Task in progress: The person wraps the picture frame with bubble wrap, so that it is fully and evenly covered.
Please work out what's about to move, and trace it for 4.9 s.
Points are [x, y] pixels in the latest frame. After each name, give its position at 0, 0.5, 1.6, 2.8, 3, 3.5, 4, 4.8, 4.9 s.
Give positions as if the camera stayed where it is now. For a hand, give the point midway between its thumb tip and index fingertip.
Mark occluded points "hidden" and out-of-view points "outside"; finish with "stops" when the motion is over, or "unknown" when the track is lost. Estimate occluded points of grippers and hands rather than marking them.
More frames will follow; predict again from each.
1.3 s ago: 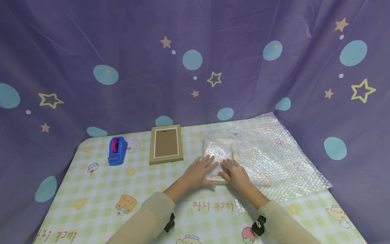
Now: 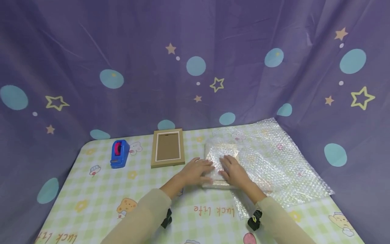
left hand: [210, 171] [207, 137] [209, 140] [212, 159] stops
right hand: [215, 165] [216, 165] [216, 166] [216, 168] [216, 168] [217, 168] [242, 165] [278, 181] [280, 178]

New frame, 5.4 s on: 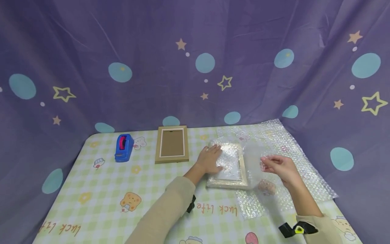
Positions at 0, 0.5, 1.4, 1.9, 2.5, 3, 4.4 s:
bubble wrap sheet: [238, 163] [227, 162] stops
left hand: [218, 158] [217, 158] [218, 152] [216, 156] [215, 157] [210, 167] [180, 158]
right hand: [256, 160] [220, 163] [214, 172] [220, 168] [222, 170] stops

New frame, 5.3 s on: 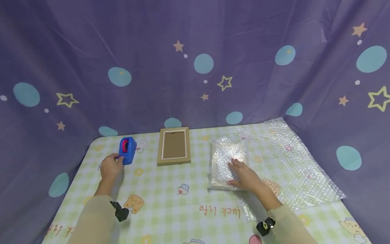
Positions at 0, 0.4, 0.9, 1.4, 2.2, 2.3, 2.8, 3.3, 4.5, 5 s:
left hand: [116, 156] [117, 156] [117, 158] [114, 156] [117, 155] [117, 155] [110, 155] [101, 160] unknown

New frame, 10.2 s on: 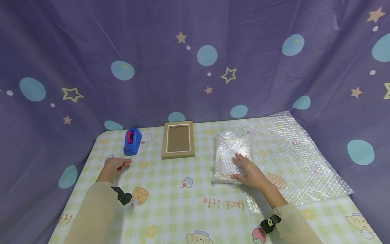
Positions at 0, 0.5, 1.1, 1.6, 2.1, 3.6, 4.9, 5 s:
piece of clear tape: [130, 161] [142, 153] [183, 148] [213, 149] [230, 149] [231, 149] hidden hidden
left hand: [126, 160] [137, 153] [178, 149] [207, 148] [224, 148] [225, 148] [212, 149] [211, 148]

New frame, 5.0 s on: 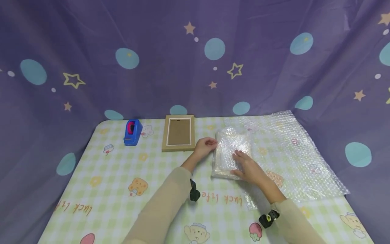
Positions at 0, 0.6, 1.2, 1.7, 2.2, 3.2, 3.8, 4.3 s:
light wooden picture frame: [233, 156] [233, 156] [233, 156] [233, 156] [233, 156] [233, 158] [207, 159] [173, 166]
bubble wrap sheet: [233, 154] [232, 154] [232, 154] [232, 154] [233, 154] [233, 156] [207, 156] [173, 164]
left hand: [212, 144] [222, 151] [222, 151] [221, 152] [219, 151] [212, 154] [185, 156] [149, 166]
right hand: [228, 163] [228, 162] [225, 151] [223, 153] [227, 153] [246, 157] [222, 158] [189, 165]

